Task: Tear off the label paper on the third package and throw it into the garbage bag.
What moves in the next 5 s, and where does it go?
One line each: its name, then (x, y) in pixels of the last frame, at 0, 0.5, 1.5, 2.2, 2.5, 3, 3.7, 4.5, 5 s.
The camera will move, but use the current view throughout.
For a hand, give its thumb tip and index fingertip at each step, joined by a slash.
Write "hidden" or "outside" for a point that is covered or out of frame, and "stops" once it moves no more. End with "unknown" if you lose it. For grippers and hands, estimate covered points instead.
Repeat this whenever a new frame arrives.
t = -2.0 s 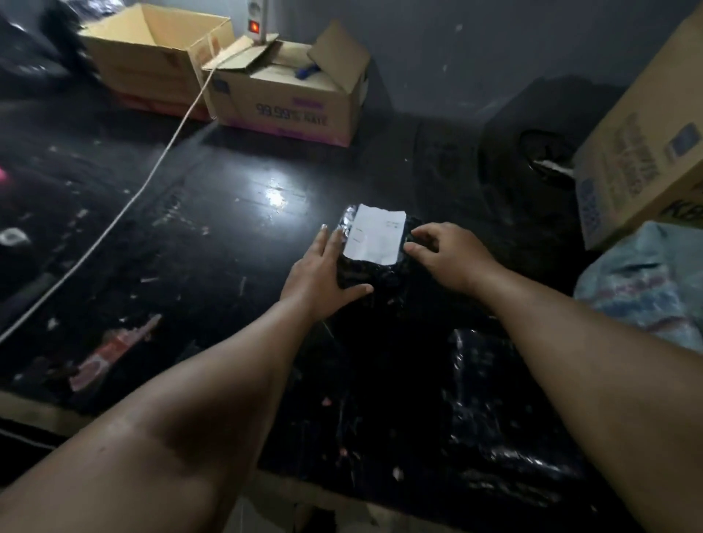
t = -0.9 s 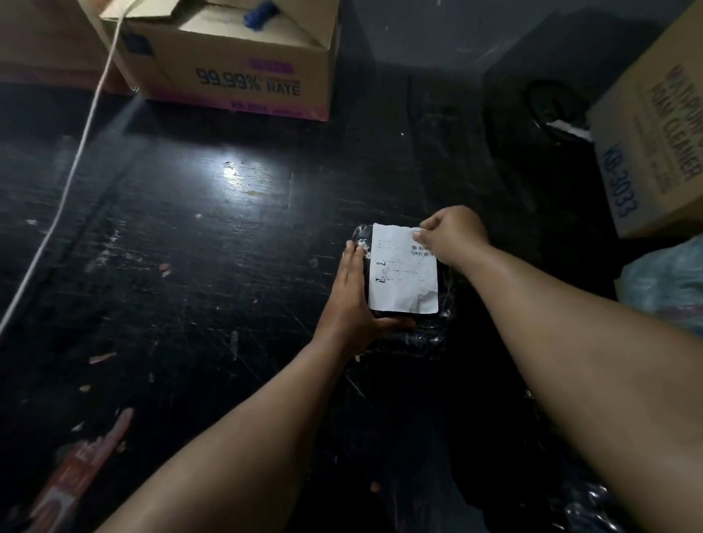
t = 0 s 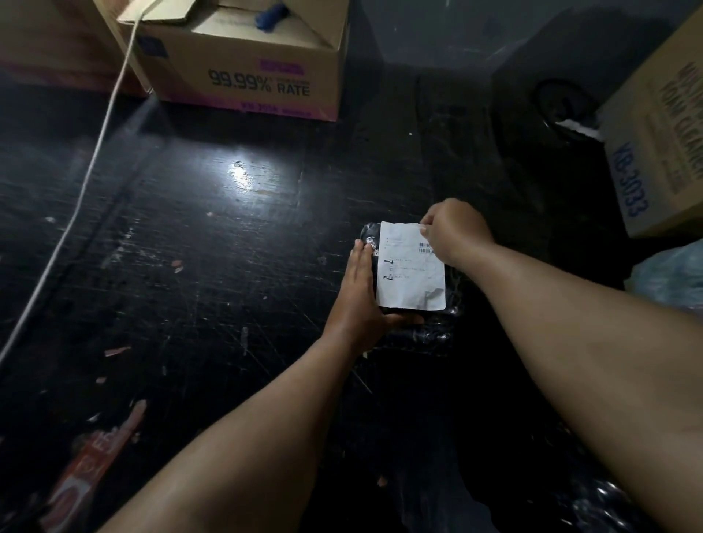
white paper shipping label: (411, 267) (410, 271) (409, 277) (412, 278) (411, 272) (410, 279) (412, 286) (414, 284) (419, 287)
right hand: (428, 228)/(427, 232) (422, 230)/(418, 233) (419, 244)/(416, 245) (423, 242)/(419, 244) (425, 243)/(423, 209) (424, 249)/(421, 247) (425, 258)/(426, 261) (437, 243)/(429, 241) (443, 245)/(441, 244)

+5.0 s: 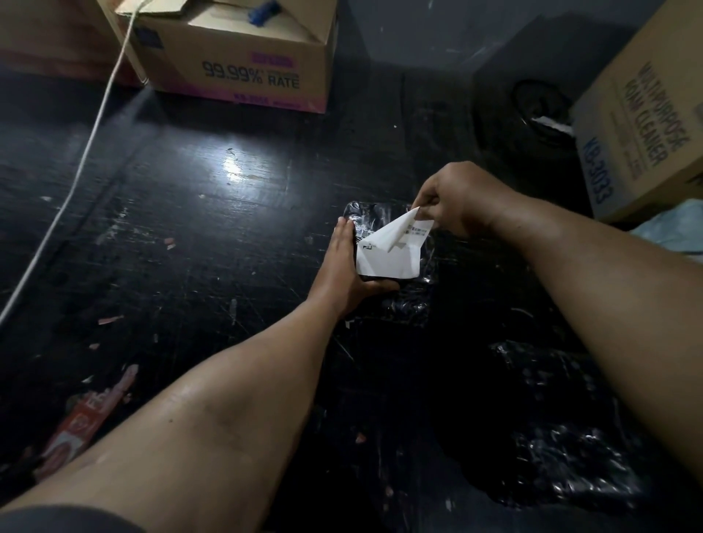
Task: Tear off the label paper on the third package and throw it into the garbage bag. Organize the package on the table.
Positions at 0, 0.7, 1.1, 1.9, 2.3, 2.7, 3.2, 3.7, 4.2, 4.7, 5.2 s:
white paper shipping label: (392, 248) (399, 246) (405, 244) (414, 243) (456, 179) (491, 177) (677, 204) outside outside outside outside
left hand: (397, 284)/(345, 219) (398, 286)/(345, 220) (397, 285)/(347, 220) (397, 286)/(345, 220) (397, 286)/(343, 219) (398, 289)/(347, 215) (492, 256)/(431, 206) outside outside outside (508, 319)/(467, 264)
right hand: (416, 213)/(414, 213) (431, 203)/(426, 205) (438, 199)/(430, 204) (445, 201)/(437, 204) (494, 156)/(491, 155) (549, 142)/(535, 135) outside outside outside outside (596, 270)/(590, 251)

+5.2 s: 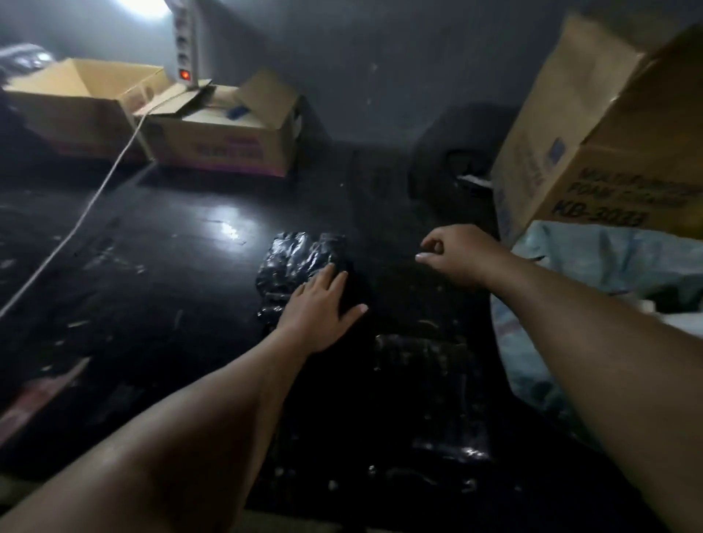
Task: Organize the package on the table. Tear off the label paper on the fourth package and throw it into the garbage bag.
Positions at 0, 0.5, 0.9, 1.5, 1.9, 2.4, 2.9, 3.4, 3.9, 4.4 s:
black plastic-wrapped package: (301, 267) (304, 266) (303, 264) (293, 352) (288, 410) stops
black plastic-wrapped package: hidden (276, 299) (276, 299) (276, 299) (276, 299) (276, 299) (276, 299) (288, 268) stops
left hand: (365, 304)/(342, 266) (260, 387)/(245, 347) (261, 400)/(242, 354) (228, 406)/(224, 369) (228, 405)/(224, 368) (236, 398)/(228, 366) (285, 316)/(252, 269) (299, 309)/(274, 255) (299, 317)/(275, 265) (299, 318)/(274, 265)
right hand: (414, 258)/(422, 249) (311, 265)/(334, 247) (301, 259)/(324, 245) (304, 357)/(319, 330) (300, 418)/(315, 389) (299, 403)/(319, 397) (296, 283)/(313, 268) (312, 261)/(325, 243) (323, 253)/(330, 258) (321, 251)/(323, 251)

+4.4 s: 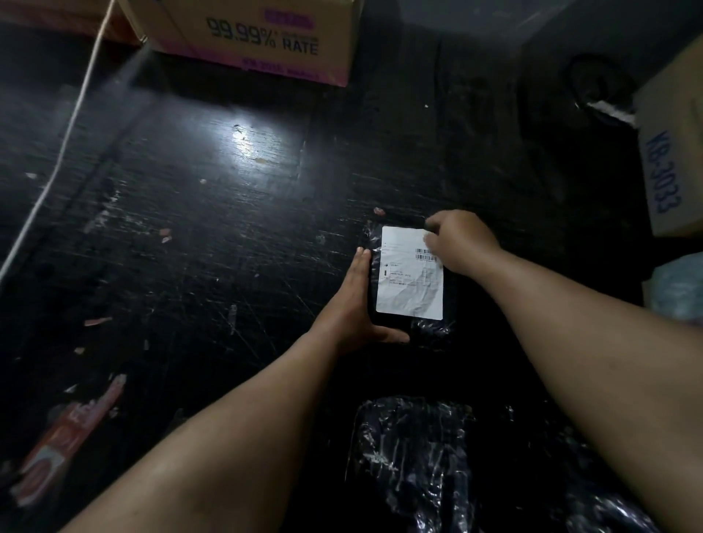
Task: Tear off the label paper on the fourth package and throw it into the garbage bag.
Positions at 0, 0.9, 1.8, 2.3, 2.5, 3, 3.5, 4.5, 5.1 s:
white paper shipping label: (411, 273) (410, 279) (411, 280) (411, 276) (411, 274) (416, 268) (423, 269) (436, 278) (479, 258)
right hand: (430, 234)/(428, 231) (421, 258)/(415, 256) (418, 254)/(416, 252) (431, 240)/(428, 240) (431, 236)/(429, 235) (446, 234)/(444, 235) (456, 234)/(455, 237) (476, 259)/(477, 260) (557, 242)/(537, 238)

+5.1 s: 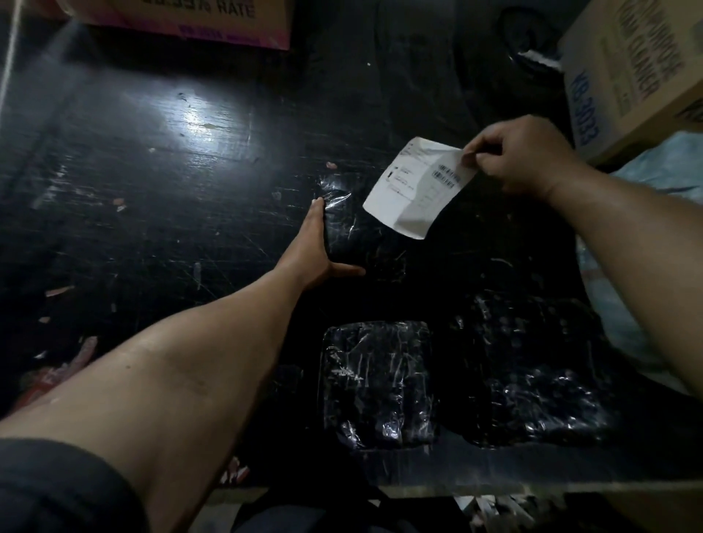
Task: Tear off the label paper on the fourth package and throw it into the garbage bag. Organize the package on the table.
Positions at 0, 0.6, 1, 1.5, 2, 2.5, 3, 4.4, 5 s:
white paper shipping label: (418, 187) (485, 191) outside outside outside outside hidden hidden hidden
black plastic-wrapped package: (367, 226) (362, 220) (357, 222) (357, 222) (357, 222) (357, 222) (357, 222) (348, 252) (385, 363)
left hand: (367, 272)/(320, 198) (368, 273)/(319, 191) (550, 201)/(509, 146) outside outside outside (416, 262)/(367, 215) (305, 363)/(276, 314) (305, 393)/(280, 343)
right hand: (477, 155)/(461, 155) (547, 158)/(537, 130) outside outside outside outside (531, 233)/(528, 192) (375, 257)/(386, 229) (424, 397)/(430, 359)

